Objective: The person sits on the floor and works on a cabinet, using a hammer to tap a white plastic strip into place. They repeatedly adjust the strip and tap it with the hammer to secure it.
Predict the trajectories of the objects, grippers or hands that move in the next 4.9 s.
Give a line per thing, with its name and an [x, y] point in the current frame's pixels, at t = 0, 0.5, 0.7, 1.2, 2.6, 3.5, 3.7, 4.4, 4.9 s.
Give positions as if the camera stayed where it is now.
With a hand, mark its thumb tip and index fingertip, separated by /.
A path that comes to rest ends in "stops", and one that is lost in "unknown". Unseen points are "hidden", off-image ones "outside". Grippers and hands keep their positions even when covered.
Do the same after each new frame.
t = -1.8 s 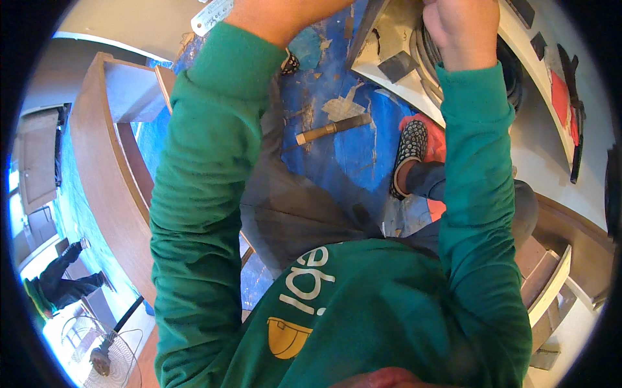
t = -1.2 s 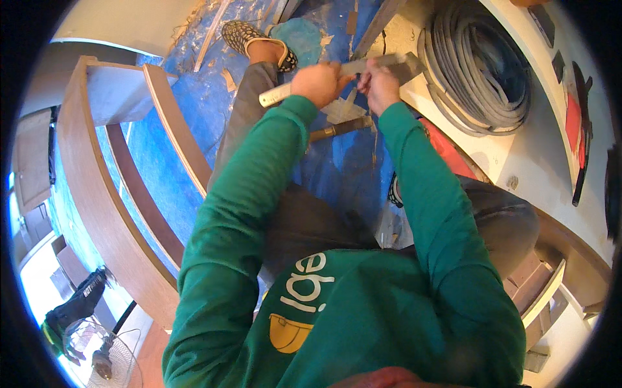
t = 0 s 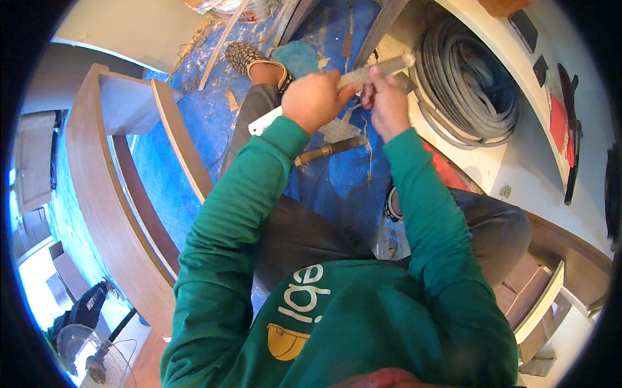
long flat steel ruler: [332, 89] [186, 58] [341, 58] hidden [338, 79] [343, 84] [322, 79] [315, 77] [326, 71]
left hand: [359, 85]/[332, 84] outside [377, 61]/[339, 55] unknown
right hand: [377, 65]/[370, 80] outside [400, 37]/[391, 55] unknown

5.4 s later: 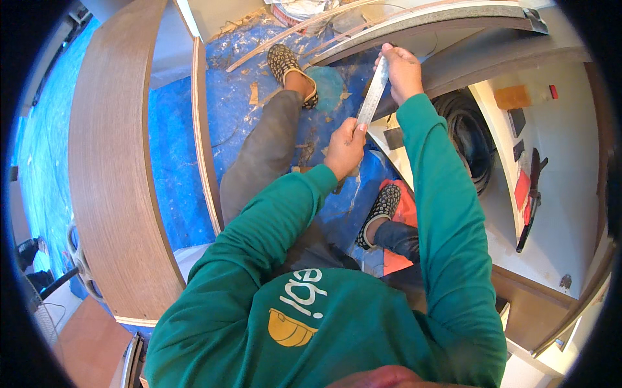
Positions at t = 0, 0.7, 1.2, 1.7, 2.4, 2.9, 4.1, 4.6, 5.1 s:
long flat steel ruler: [366, 112] [360, 118] [346, 119] [351, 119] [347, 125] [349, 121] [364, 117] stops
left hand: [364, 126]/[362, 135] [360, 126]/[362, 135] [348, 121]/[351, 129] [352, 122]/[354, 130] [349, 127]/[351, 134] [350, 122]/[352, 130] [363, 123]/[361, 127] stops
right hand: [381, 45]/[378, 54] [365, 63]/[365, 63] [417, 73]/[411, 84] [455, 80]/[454, 93] [439, 95]/[443, 104] [547, 51]/[542, 60] [492, 82]/[488, 80] [446, 88]/[445, 91] [418, 109]/[416, 116]

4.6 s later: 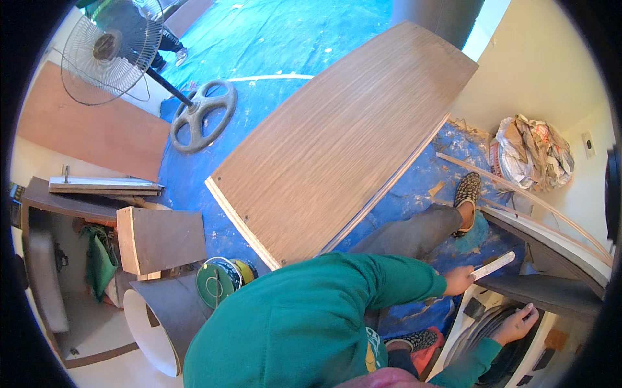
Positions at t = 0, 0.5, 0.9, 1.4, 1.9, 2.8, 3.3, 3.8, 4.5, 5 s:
long flat steel ruler: [476, 275] [477, 276] [476, 269] [475, 266] [481, 305] [431, 291] [440, 274] [437, 274] [438, 271] [442, 273]
left hand: [474, 276]/[469, 277] [473, 278]/[469, 279] [469, 275]/[465, 277] [471, 271]/[468, 274] [468, 309]/[477, 297] [462, 265]/[460, 257] [433, 278]/[433, 265] [427, 274]/[430, 268] [426, 270]/[427, 265] [430, 269]/[432, 264]
right hand: [532, 305]/[529, 306] [505, 304]/[499, 307] [480, 304]/[480, 306] [464, 300]/[463, 301] [486, 312]/[484, 309] [461, 301]/[457, 298] [458, 279]/[456, 279] [460, 280]/[458, 279] [458, 278]/[458, 279] [463, 284]/[463, 282]

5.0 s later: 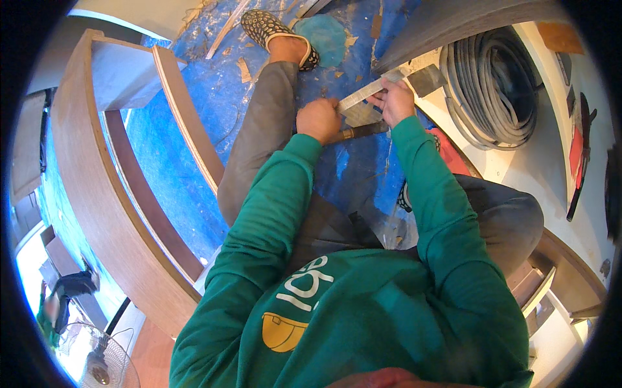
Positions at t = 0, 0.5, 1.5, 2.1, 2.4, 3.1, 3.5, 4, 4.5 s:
long flat steel ruler: [352, 100] [348, 97] [350, 93] [349, 95] [353, 90] [357, 85] [363, 84] [365, 93] [362, 83]
left hand: [337, 116]/[334, 108] [332, 112]/[327, 105] [334, 109]/[330, 102] [331, 113]/[328, 105] [333, 106]/[333, 97] [337, 101]/[337, 91] [347, 95]/[350, 79] [363, 104]/[353, 94] [360, 93]/[346, 84]
right hand: [383, 80]/[380, 77] [374, 81]/[374, 78] [382, 75]/[380, 72] [376, 78]/[374, 76] [387, 71]/[384, 70] [390, 67]/[388, 68] [415, 66]/[409, 68] [417, 86]/[413, 86] [410, 78]/[407, 77]

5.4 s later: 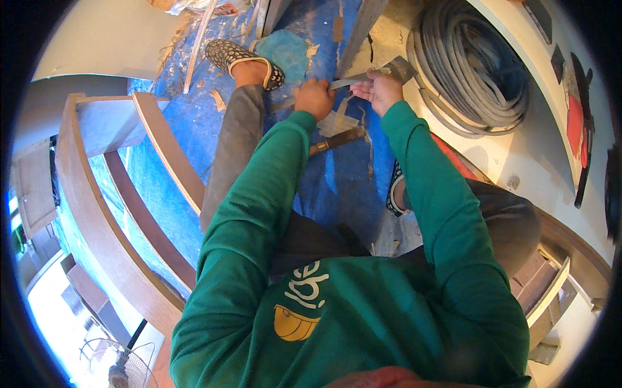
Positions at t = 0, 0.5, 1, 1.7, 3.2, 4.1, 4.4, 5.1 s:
long flat steel ruler: [336, 85] [330, 88] [330, 79] [341, 86] [309, 61] [408, 79] [495, 131] [480, 174]
left hand: [333, 91]/[325, 88] [328, 93]/[322, 88] [331, 83]/[324, 80] [339, 99]/[328, 95] [326, 61]/[315, 59] [429, 112]/[396, 86] [452, 167]/[444, 143] [463, 114]/[446, 127]
right hand: [368, 70]/[363, 73] [361, 76]/[356, 79] [369, 69]/[362, 69] [363, 70]/[356, 74] [380, 39]/[366, 44] [490, 63]/[459, 43] [526, 99]/[517, 100] [482, 143]/[472, 133]

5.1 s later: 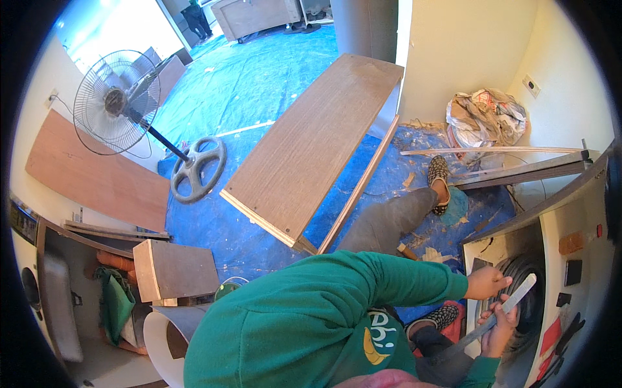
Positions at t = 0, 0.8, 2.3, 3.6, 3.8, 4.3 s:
long flat steel ruler: [492, 321] [484, 284] [494, 246] [482, 257] [478, 271] [482, 312]
left hand: [508, 283]/[494, 290] [474, 299]/[467, 301] [454, 253]/[449, 252] [456, 247]/[453, 246] [475, 229]/[475, 223] [533, 226]/[535, 206]
right hand: [505, 302]/[503, 298] [490, 318]/[505, 302] [490, 250]/[495, 255] [476, 260]/[483, 268] [474, 272]/[482, 279] [478, 315]/[485, 321]

